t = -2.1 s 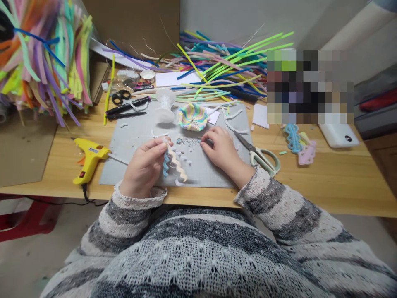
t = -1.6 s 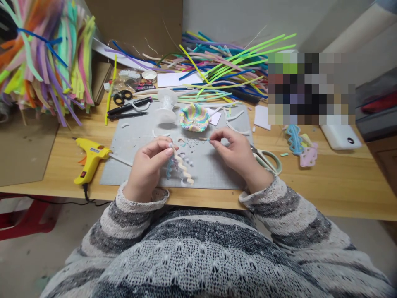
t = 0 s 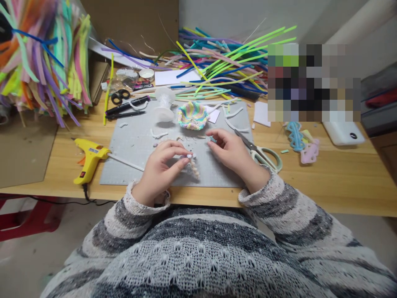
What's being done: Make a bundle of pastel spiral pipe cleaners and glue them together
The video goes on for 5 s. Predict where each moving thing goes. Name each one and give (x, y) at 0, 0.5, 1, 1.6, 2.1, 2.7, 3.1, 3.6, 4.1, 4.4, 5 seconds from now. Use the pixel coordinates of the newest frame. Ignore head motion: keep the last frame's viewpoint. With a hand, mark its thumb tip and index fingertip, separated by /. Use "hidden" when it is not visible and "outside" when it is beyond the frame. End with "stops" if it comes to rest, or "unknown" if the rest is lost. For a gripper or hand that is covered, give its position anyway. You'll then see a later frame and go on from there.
bundle of pastel spiral pipe cleaners: (192, 166) (191, 166) (191, 164) (189, 164) (183, 165) stops
left hand: (190, 159)/(193, 157) (188, 159)/(192, 151) (190, 159)/(193, 150) (182, 155)/(186, 139) (169, 150)/(173, 133) (133, 155)/(115, 152) (91, 166)/(66, 160) (118, 173)/(92, 160) (172, 165)/(169, 157) (172, 162)/(169, 152) (180, 162)/(175, 153)
right hand: (209, 143)/(205, 137) (200, 151)/(197, 145) (193, 157)/(192, 156) (194, 156)/(190, 152) (195, 154)/(192, 149) (208, 145)/(204, 143) (222, 137)/(217, 136) (210, 142)/(208, 139) (211, 142)/(211, 140) (208, 150)/(210, 149) (204, 150)/(207, 152)

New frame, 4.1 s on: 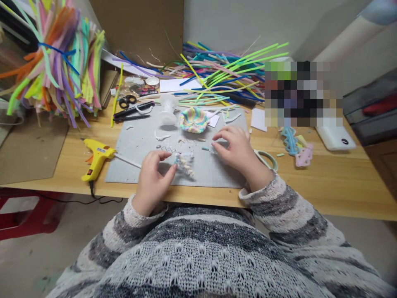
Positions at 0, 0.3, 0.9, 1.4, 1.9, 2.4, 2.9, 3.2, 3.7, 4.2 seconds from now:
bundle of pastel spiral pipe cleaners: (184, 166) (184, 166) (184, 166) (186, 164) (184, 168) (195, 171) (197, 172) (197, 170) stops
thin wavy wire with blue tips: (211, 150) (211, 151) (209, 150) (209, 148) (210, 149) (202, 158) (199, 158) stops
left hand: (174, 165)/(172, 157) (175, 162)/(172, 152) (181, 162)/(177, 154) (182, 158)/(179, 157) (181, 160)/(179, 158) (192, 158)/(189, 158) (196, 159)/(193, 154) stops
right hand: (211, 144)/(211, 143) (208, 153)/(210, 151) (205, 151)/(207, 153) (207, 149)/(209, 152) (209, 152)/(211, 153) (200, 168)/(204, 167) (197, 163)/(199, 164) (198, 158)/(198, 161) stops

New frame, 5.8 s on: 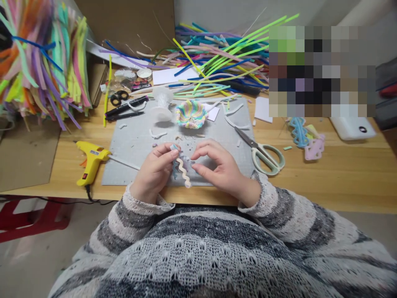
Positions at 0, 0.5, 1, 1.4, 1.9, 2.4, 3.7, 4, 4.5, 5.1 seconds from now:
bundle of pastel spiral pipe cleaners: (181, 166) (189, 166) (184, 171) (180, 168) (182, 171) (182, 173) (182, 173) (182, 173) (182, 173) (184, 171)
thin wavy wire with blue tips: (194, 164) (191, 160) (192, 164) (201, 158) (196, 168) (192, 170) (191, 170) (192, 170) (191, 170) (197, 166)
left hand: (180, 151)/(179, 150) (184, 152)/(182, 155) (185, 153)/(184, 154) (182, 152)/(184, 152) (181, 153)/(185, 156) (183, 156)/(186, 158) (182, 156)/(185, 163) (183, 156)/(185, 160) (182, 157)/(185, 160) (183, 154)/(183, 156)
right hand: (192, 166)/(193, 162) (193, 164)/(195, 165) (193, 167)/(195, 168) (202, 164)/(203, 165) (200, 172)/(201, 173) (197, 174)/(197, 176) (194, 175)/(194, 175) (194, 175)/(194, 175) (195, 176)/(195, 176) (199, 168)/(199, 169)

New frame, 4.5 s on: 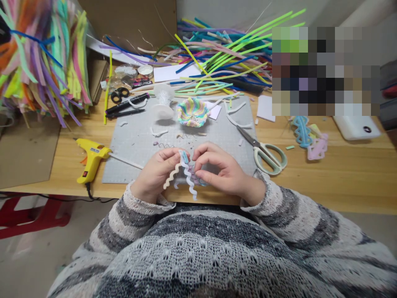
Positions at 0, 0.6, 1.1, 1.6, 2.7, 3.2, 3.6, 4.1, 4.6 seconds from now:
thin wavy wire with blue tips: (193, 169) (198, 165) (199, 161) (196, 164) (200, 165) (195, 168) stops
right hand: (196, 175)/(196, 175) (201, 167)/(201, 168) (202, 164)/(203, 166) (199, 169)/(199, 170) (203, 170)/(202, 170) (197, 173)/(198, 174) (196, 172)/(196, 174) stops

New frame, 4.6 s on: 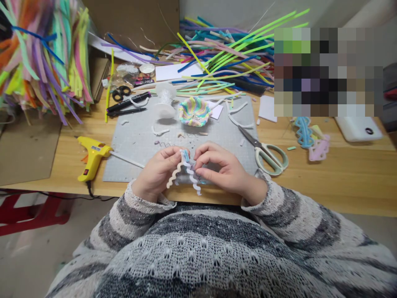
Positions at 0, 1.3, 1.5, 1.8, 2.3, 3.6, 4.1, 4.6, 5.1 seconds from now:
bundle of pastel spiral pipe cleaners: (185, 170) (184, 168) (182, 165) (182, 164) (187, 162) (187, 164) (180, 164) (178, 163) (176, 165)
thin wavy wire with blue tips: (194, 167) (194, 165) (198, 160) (203, 152) (205, 150) (208, 146) (206, 156) stops
thin wavy wire with cream tips: (194, 133) (194, 133) (194, 133) (194, 133) (194, 133) (194, 133) (194, 133) (194, 134) (223, 118)
left hand: (186, 153)/(187, 157) (185, 149)/(185, 153) (184, 147)/(183, 151) (183, 147)/(181, 147) (186, 150)/(184, 144) (181, 150)/(179, 151) (177, 146)/(178, 146) stops
right hand: (197, 172)/(196, 173) (197, 167)/(195, 170) (200, 162)/(200, 164) (206, 153)/(207, 156) (207, 150)/(208, 154) (210, 146)/(210, 150) (206, 155)/(207, 157) (204, 136)/(206, 136) (231, 119)/(237, 124)

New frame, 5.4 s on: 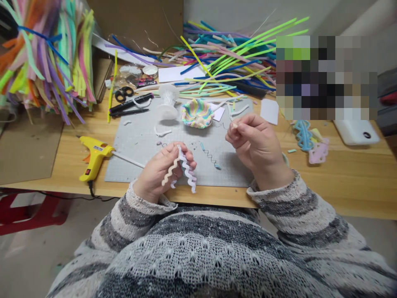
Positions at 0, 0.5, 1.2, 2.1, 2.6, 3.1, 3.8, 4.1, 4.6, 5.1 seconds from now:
bundle of pastel spiral pipe cleaners: (181, 167) (178, 169) (180, 170) (184, 187) (185, 185) (198, 151) (196, 161) (192, 162) (196, 161) (198, 163)
thin wavy wire with cream tips: (228, 127) (229, 162) (219, 162) (216, 142) (216, 142) (214, 142) (213, 141) (218, 145) (214, 145) (203, 161)
left hand: (184, 149)/(185, 152) (186, 150)/(187, 153) (186, 152)/(185, 153) (170, 142)/(168, 144) (169, 159)/(165, 155) (189, 142)/(187, 138) (192, 150)/(190, 148) (188, 146)/(188, 145) (193, 149)/(190, 146) (199, 156)/(196, 152)
right hand: (235, 124)/(242, 128) (228, 132)/(231, 134) (214, 144)/(213, 134) (196, 169)/(205, 176) (190, 185)/(196, 190) (202, 161)/(202, 160) (211, 138)/(211, 139) (211, 141)/(214, 140) (208, 143)/(208, 141) (201, 163)/(203, 164)

